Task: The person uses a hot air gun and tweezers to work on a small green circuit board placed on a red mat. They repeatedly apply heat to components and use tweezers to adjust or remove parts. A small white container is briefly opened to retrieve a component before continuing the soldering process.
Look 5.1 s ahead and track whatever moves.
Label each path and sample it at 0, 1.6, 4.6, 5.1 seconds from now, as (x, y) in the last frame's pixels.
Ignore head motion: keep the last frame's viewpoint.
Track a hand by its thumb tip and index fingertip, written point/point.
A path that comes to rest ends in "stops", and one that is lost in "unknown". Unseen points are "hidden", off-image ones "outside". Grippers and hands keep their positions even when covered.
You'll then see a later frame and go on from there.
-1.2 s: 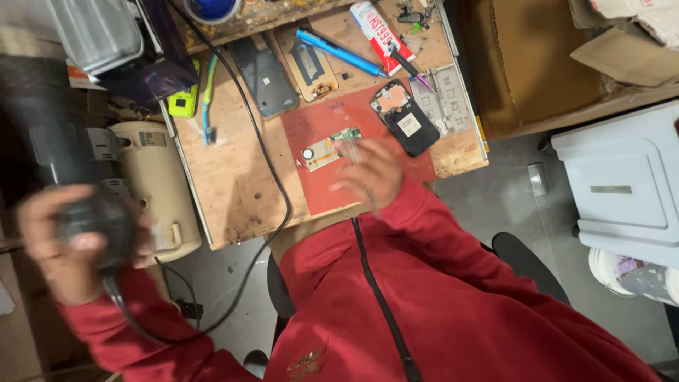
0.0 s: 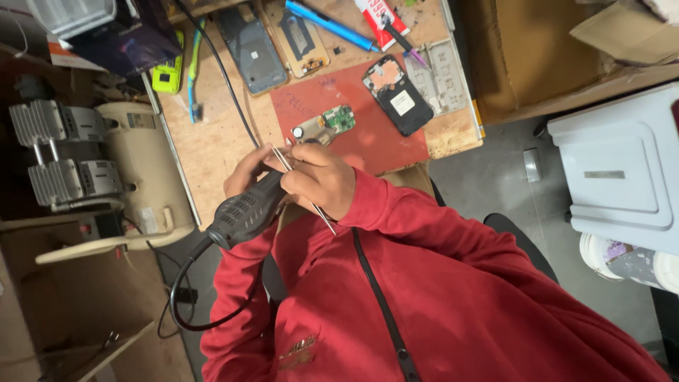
black hot air gun: (265, 196) (247, 160) (230, 152) (229, 155)
metal tweezers: (304, 191) (386, 138) hidden hidden
left hand: (294, 187)/(272, 150) (285, 166)/(256, 142) (270, 153)/(240, 134) (269, 156)/(239, 135)
right hand: (290, 195)/(291, 184) (373, 137)/(371, 126) unknown

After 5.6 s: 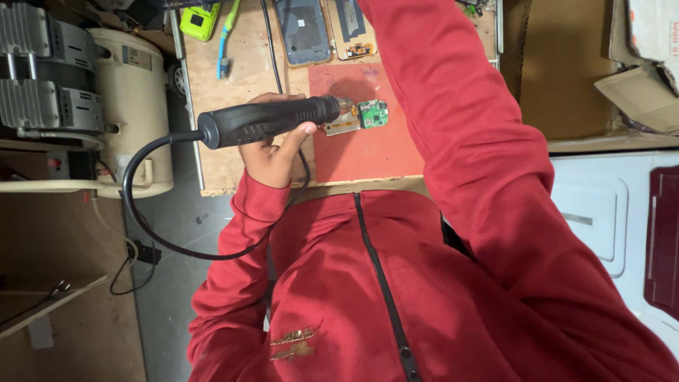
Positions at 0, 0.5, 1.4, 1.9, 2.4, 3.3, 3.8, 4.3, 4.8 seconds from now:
black hot air gun: (274, 118) (275, 118) (270, 118) (273, 116) (273, 116) (273, 112) (276, 112) (281, 115) (299, 129)
metal tweezers: hidden hidden hidden (423, 27) (449, 67) hidden hidden hidden (290, 42)
small white container: hidden hidden hidden hidden hidden hidden hidden (316, 6) (302, 91)
left hand: (313, 128)/(287, 99) (314, 127)/(290, 99) (312, 127)/(287, 100) (315, 128)/(291, 101) (314, 128)/(289, 101) (310, 123)/(287, 98) (313, 122)/(290, 98) (316, 127)/(295, 98) (334, 143)/(288, 75)
right hand: outside (479, 1)/outside outside (476, 15)/(458, 23) (466, 60)/(467, 50) unknown

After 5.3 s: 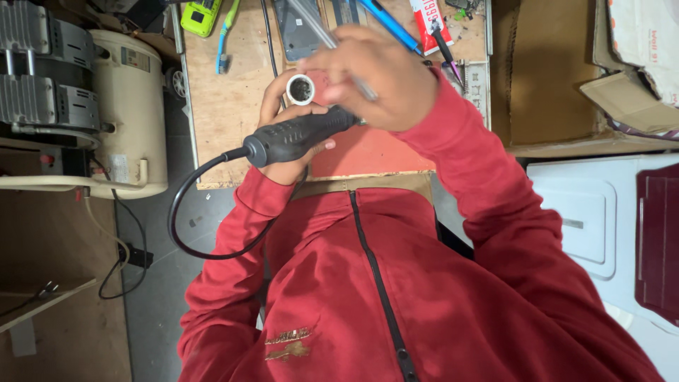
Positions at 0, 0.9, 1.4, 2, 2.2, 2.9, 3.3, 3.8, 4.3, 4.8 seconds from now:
black hot air gun: (304, 134) (311, 139) (316, 140) (312, 143) (308, 144) (312, 141) (315, 142) stops
metal tweezers: (334, 48) (360, 115) (359, 108) (360, 113) (359, 117) (366, 121) (372, 117) (366, 119) (360, 123) (365, 120)
small white container: (300, 89) (313, 94) (318, 100) (319, 101) (317, 100) (314, 99) (319, 103) stops
left hand: (337, 145)/(325, 111) (337, 147)/(333, 116) (335, 137)/(337, 120) (337, 149)/(335, 120) (337, 149)/(333, 119) (334, 140)/(333, 117) (336, 143)/(335, 120) stops
right hand: (329, 93)/(337, 76) (352, 127)/(347, 104) (354, 117)/(345, 105) (365, 114)/(345, 107) (367, 118)/(349, 111) (365, 120)/(362, 119) (369, 121)/(368, 114) (357, 121)/(358, 112) (351, 126)/(354, 115) (356, 122)/(355, 112)

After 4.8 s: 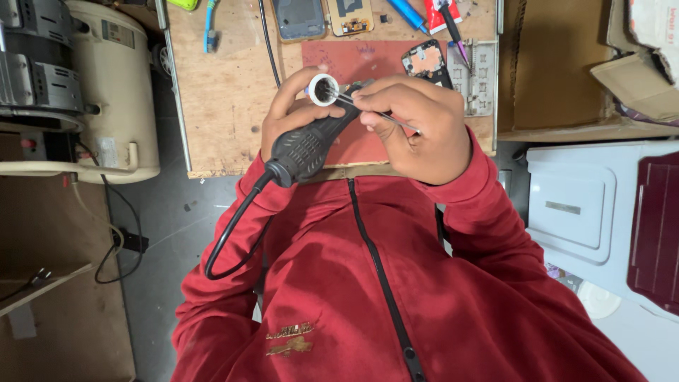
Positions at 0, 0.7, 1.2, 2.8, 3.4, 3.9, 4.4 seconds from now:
black hot air gun: (316, 134) (319, 135) (318, 134) (313, 138) (309, 129) (308, 127) (300, 121)
metal tweezers: (373, 110) (379, 106) (375, 108) (330, 51) hidden hidden hidden
left hand: (337, 128)/(340, 110) (340, 132)/(342, 112) (340, 129)/(344, 112) (328, 119)/(329, 107) (327, 122)/(324, 103) (325, 120)/(323, 103) (327, 127)/(316, 99)
right hand: (363, 113)/(363, 101) (368, 107)/(365, 97) (367, 107)/(363, 100) (312, 98)/(332, 79) unknown

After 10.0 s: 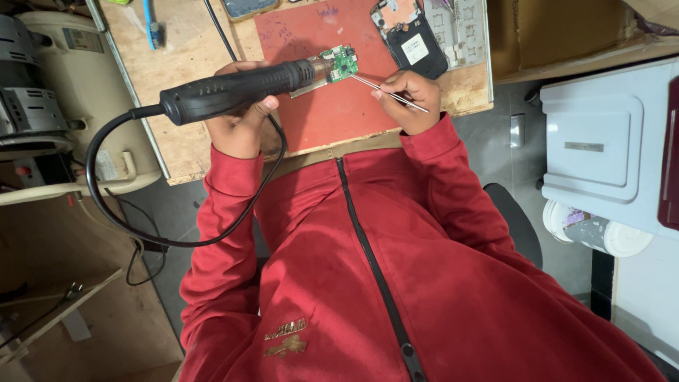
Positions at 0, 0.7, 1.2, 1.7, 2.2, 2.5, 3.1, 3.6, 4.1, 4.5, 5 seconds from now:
black hot air gun: (245, 87) (244, 88) (240, 86) (237, 86) (236, 86) (236, 87) (232, 87) (224, 82) stops
metal tweezers: (390, 93) (394, 90) (394, 91) (390, 92) (390, 93) (391, 92) (394, 88) (382, 82) (377, 79) (378, 81) (381, 83)
left hand: (277, 103)/(250, 67) (278, 102)/(249, 68) (277, 100)/(246, 65) (272, 99)/(242, 64) (273, 99)/(242, 64) (273, 99)/(241, 64) (268, 97)/(235, 64) (261, 90)/(225, 60) stops
right hand: (377, 93)/(387, 92) (386, 88)/(394, 89) (383, 89)/(391, 91) (380, 92)/(389, 93) (377, 93)/(387, 93) (379, 93)/(390, 94) (383, 87)/(390, 88) (368, 77)/(376, 78) stops

